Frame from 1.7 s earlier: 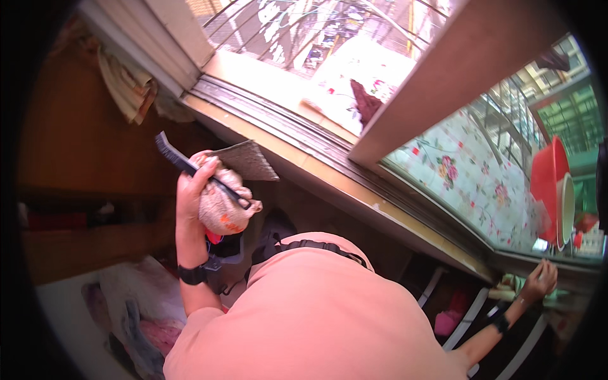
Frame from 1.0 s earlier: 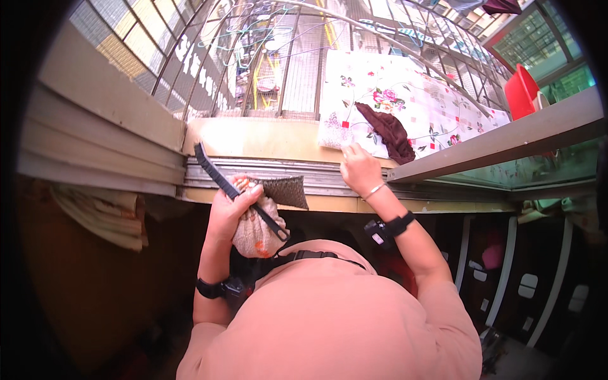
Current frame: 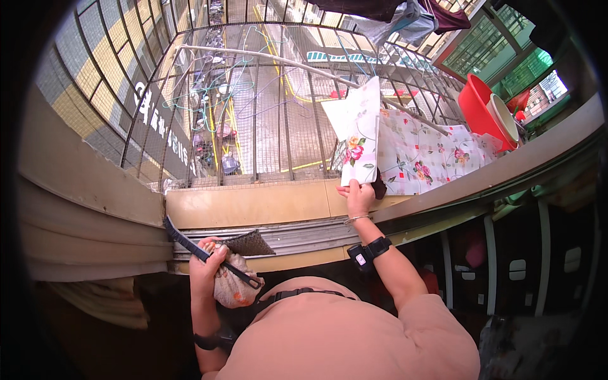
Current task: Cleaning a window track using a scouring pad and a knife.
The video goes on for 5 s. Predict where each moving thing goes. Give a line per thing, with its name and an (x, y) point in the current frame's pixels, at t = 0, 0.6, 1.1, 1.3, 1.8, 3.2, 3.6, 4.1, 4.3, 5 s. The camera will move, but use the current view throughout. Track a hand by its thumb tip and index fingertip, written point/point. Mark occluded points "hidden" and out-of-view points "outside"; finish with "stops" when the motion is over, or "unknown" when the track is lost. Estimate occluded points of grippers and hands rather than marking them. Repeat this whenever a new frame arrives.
black narrow brush: (211, 260) (199, 273) (218, 244) (247, 220) (269, 212) (272, 149) stops
cream and orange rag: (234, 282) (231, 295) (241, 270) (266, 251) (287, 241) (296, 135) stops
silver scouring pad: (247, 244) (238, 252) (259, 226) (293, 207) (329, 207) (347, 206) (327, 201) (260, 211) (241, 208) (310, 205)
floral plastic sheet: (409, 147) (413, 137) (406, 131) stops
dark maroon cloth: (379, 185) (370, 130) (371, 136) stops
left hand: (223, 247)/(219, 239) (213, 261)/(210, 254) (241, 218)/(242, 220) (266, 203)/(269, 206) (291, 193)/(285, 186) (278, 132)/(264, 128) (213, 220)/(214, 215) (205, 255)/(208, 249) (205, 252)/(209, 245) (214, 253)/(218, 248)
right hand: (351, 178)/(346, 181) (344, 106)/(344, 110) (294, 187)/(288, 183) (323, 195)/(317, 184) (342, 199)/(339, 197) (356, 199)/(355, 196) (328, 213)/(325, 205) (259, 221)/(251, 214) (246, 219)/(237, 213) (308, 215)/(302, 205)

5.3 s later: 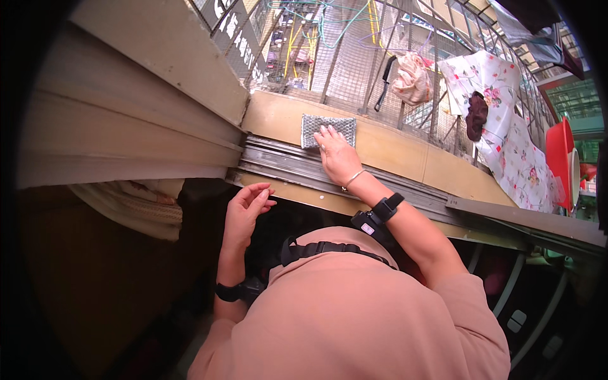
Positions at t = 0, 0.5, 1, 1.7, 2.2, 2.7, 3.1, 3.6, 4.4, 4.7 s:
silver scouring pad: (328, 132) (269, 105) (269, 99) (265, 108) (264, 107) (262, 110) (268, 122) (277, 123) (270, 118) (268, 122)
left hand: (265, 189)/(269, 183) (239, 199)/(243, 192) (232, 193)/(237, 186) unknown
right hand: (322, 145)/(317, 132) (253, 120)/(258, 101) (257, 114)/(258, 96) (254, 122)/(254, 104) (254, 119)/(254, 101) (257, 129)/(252, 109) (259, 141)/(247, 120) (271, 148)/(259, 128) (262, 147)/(251, 124) (251, 152)/(249, 120)

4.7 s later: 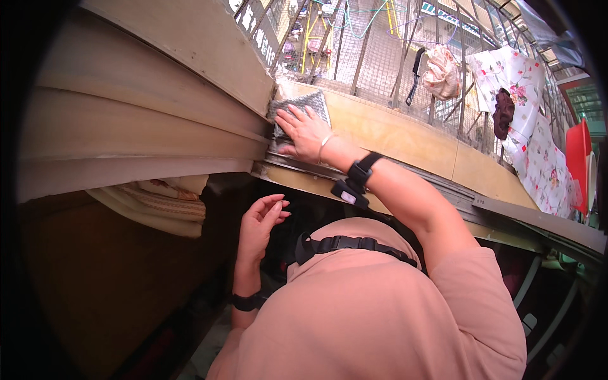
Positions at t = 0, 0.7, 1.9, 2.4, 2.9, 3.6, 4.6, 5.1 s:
silver scouring pad: (300, 116) hidden (354, 105) (472, 143) (485, 151) (478, 153) (471, 157) (458, 152)
left hand: (277, 201)/(281, 194) (272, 203)/(283, 201) (294, 180)/(301, 177) (380, 149)/(379, 149) (498, 183)/(483, 172) (458, 145)/(450, 148) (427, 145)/(422, 148) (405, 133)/(402, 132)

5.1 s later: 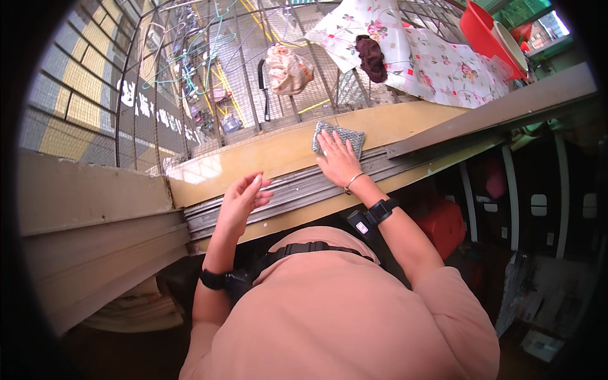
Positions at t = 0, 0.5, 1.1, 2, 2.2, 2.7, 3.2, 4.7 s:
silver scouring pad: (338, 141) (311, 141) (276, 143) (371, 125) (333, 144) (205, 186) (186, 177) (403, 113)
left hand: (255, 176)/(261, 171) (223, 142)/(238, 145) (195, 136)/(230, 130) (192, 137)/(224, 126) (203, 148)/(229, 130) (197, 154)/(227, 132) (200, 141)/(230, 123) (193, 119)/(226, 102)

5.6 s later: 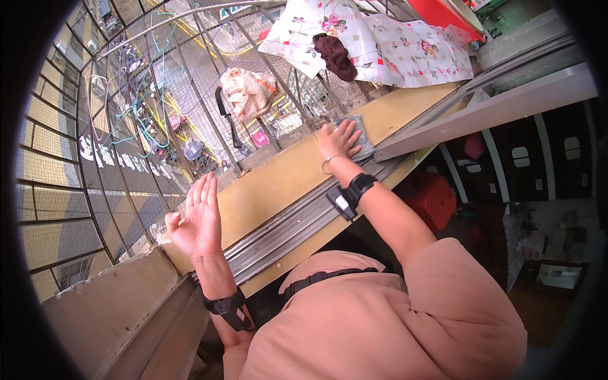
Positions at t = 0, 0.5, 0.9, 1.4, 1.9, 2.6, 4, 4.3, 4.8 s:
silver scouring pad: (349, 137) (325, 153) (319, 161) (330, 167) (209, 274) (270, 249) (347, 195) (351, 191) (367, 200)
left hand: (175, 213)/(198, 173) (181, 214)/(206, 179) (185, 215)/(208, 184) (193, 230)/(211, 197) (198, 245)/(220, 215) (202, 234)/(224, 210) (215, 289)/(214, 261) stops
right hand: (322, 126)/(345, 119) (311, 157)/(315, 136) (286, 185)/(287, 161) (312, 183)/(312, 159) (218, 293)/(199, 278) (276, 260)/(266, 259) (364, 199)/(364, 186) (355, 198)/(357, 187) (382, 204)/(375, 195)

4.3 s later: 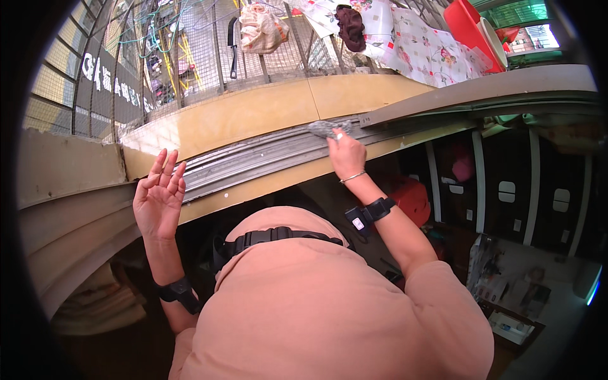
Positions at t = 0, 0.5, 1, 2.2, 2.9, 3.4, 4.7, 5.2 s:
silver scouring pad: (328, 128) (342, 135) (424, 125) (303, 150) (436, 131) (348, 164) (176, 254) (183, 257)
left hand: (152, 174)/(165, 148) (152, 171)/(164, 145) (193, 179)/(200, 154) (161, 189)/(168, 165) (219, 204)/(218, 180) (220, 211)/(221, 189) (195, 319)/(187, 304) (189, 323)/(181, 309)
right hand: (330, 136)/(334, 126) (357, 144)/(352, 131) (432, 124)/(429, 119) (322, 151)/(312, 144) (434, 134)/(436, 129) (353, 173)/(346, 164) (187, 260)/(183, 257) (192, 259)/(184, 256)

